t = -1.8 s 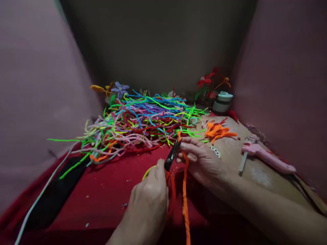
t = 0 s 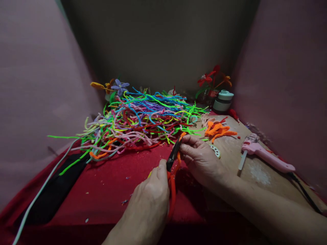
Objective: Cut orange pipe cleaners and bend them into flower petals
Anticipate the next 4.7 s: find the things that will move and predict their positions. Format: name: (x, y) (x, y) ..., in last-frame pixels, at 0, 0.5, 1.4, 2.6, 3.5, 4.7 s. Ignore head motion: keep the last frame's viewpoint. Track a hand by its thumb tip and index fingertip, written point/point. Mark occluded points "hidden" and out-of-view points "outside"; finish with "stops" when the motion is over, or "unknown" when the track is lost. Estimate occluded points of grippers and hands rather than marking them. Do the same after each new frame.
scissors with red and yellow handles: (169, 168) (169, 169) (167, 168) (168, 168) (169, 169) (156, 155)
long orange pipe cleaner: (179, 161) (179, 160) (179, 160) (177, 161) (176, 163) (195, 193)
left hand: (163, 179)/(168, 161) (163, 180)/(168, 163) (153, 183)/(162, 165) (162, 180)/(168, 166) (162, 180)/(168, 167) (177, 143)/(180, 143)
right hand: (178, 146)/(180, 142) (177, 146)/(180, 143) (178, 147)/(182, 145) (178, 147)/(180, 146) (178, 147)/(178, 147) (176, 149)/(176, 148)

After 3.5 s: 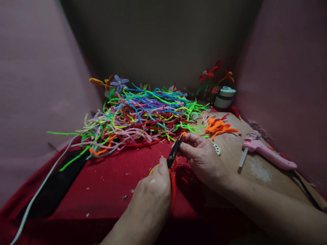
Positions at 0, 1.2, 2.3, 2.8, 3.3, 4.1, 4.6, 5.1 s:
scissors with red and yellow handles: (169, 165) (156, 152) stops
long orange pipe cleaner: (176, 159) (194, 189) (148, 118) (147, 119) (154, 129) (164, 130) (171, 140) (154, 125)
left hand: (162, 177)/(168, 164) (177, 139)/(180, 140) (165, 129)/(168, 132) (160, 123)/(161, 125) (158, 123)/(159, 129) (173, 140)/(175, 136) (170, 138)/(173, 142) (149, 156)/(150, 160)
right hand: (178, 144)/(178, 144) (176, 146)/(176, 145) (172, 146)/(169, 152) (172, 145)/(171, 148) (170, 153)/(169, 154) (175, 144)/(181, 145) (175, 141)/(176, 145) (175, 142)/(171, 142)

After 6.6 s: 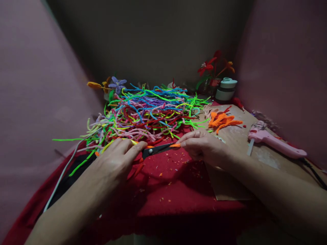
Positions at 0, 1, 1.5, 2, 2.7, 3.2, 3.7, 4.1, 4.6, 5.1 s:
scissors with red and yellow handles: (144, 153) (146, 154) (147, 153) (147, 152) (150, 152) (172, 152) stops
long orange pipe cleaner: (151, 147) (153, 148) (153, 147) (153, 146) (173, 128) (188, 125) (187, 127) (184, 131) (182, 132) (179, 145)
left hand: (132, 158)/(147, 146) (133, 161)/(148, 146) (134, 160)/(149, 142) (134, 161)/(149, 142) (151, 163)/(157, 155) (171, 165)/(176, 161) (166, 163)/(170, 150) (161, 162)/(165, 146) (158, 163)/(164, 146) (158, 164)/(163, 146)
right hand: (181, 145)/(181, 149) (182, 144)/(182, 151) (181, 146)/(182, 152) (183, 146)/(181, 153) (184, 138)/(178, 129) (184, 134)/(183, 136) (184, 138)/(183, 137) (184, 142)/(183, 140) (194, 124)/(193, 125) (187, 126)/(191, 129)

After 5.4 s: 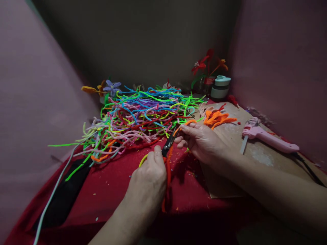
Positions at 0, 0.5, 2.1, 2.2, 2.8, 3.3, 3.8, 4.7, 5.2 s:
scissors with red and yellow handles: (165, 152) (153, 151) (158, 161) (158, 161) (154, 155) (151, 151) (135, 153) stops
long orange pipe cleaner: (171, 148) (171, 149) (170, 141) (170, 141) (170, 144) (171, 156) (169, 158) (172, 140) (171, 142)
left hand: (154, 166)/(159, 150) (141, 165)/(149, 146) (144, 178)/(153, 158) (144, 177)/(154, 157) unknown
right hand: (179, 128)/(183, 130) (179, 125)/(181, 132) (176, 130)/(179, 135) (176, 129)/(179, 135) (175, 132)/(177, 136) (179, 128)/(181, 133) (178, 127)/(178, 132) (171, 135)/(176, 142) (170, 142)/(172, 146)

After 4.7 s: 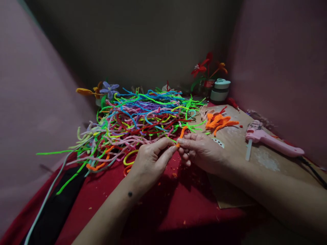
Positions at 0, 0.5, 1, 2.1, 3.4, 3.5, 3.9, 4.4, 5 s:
long orange pipe cleaner: (177, 146) (176, 148) (174, 147) (171, 144) (157, 137) (164, 140) (170, 141) (175, 142) (175, 141)
left hand: (175, 149)/(178, 153) (174, 153)/(175, 158) (172, 152)/(174, 156) (167, 151)/(169, 146) (153, 141)/(153, 147) (158, 145)/(159, 149) (164, 148)/(165, 151) (168, 148)/(169, 152) (171, 146)/(173, 148)
right hand: (177, 141)/(181, 148) (175, 149)/(177, 153) (175, 149)/(175, 150) (179, 140)/(181, 140) (177, 137)/(174, 146) (174, 136)/(171, 145) (190, 120)/(186, 128) (177, 133)/(174, 137) (181, 130)/(178, 136)

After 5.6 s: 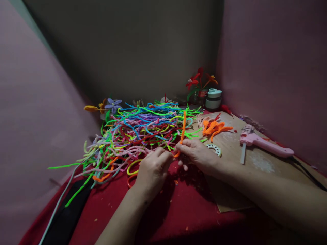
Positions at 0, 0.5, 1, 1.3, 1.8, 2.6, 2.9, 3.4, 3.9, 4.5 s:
long orange pipe cleaner: (176, 154) (175, 155) (172, 158) (173, 156) (173, 154) (164, 148) stops
left hand: (171, 158)/(173, 161) (168, 159)/(172, 156) (171, 150)/(173, 158) (172, 150)/(173, 156) (176, 157)/(179, 157) (173, 152)/(173, 151) (173, 154)/(173, 157) (171, 153)/(172, 160) (172, 151)/(171, 156) (169, 150)/(167, 155)
right hand: (174, 145)/(176, 153) (172, 162)/(176, 169) (172, 156)/(173, 166) (175, 164)/(178, 175) (178, 169)/(181, 179) (175, 158)/(172, 170) (172, 157)/(173, 167) (173, 160)/(174, 168) (172, 157)/(173, 162) (172, 160)/(172, 163)

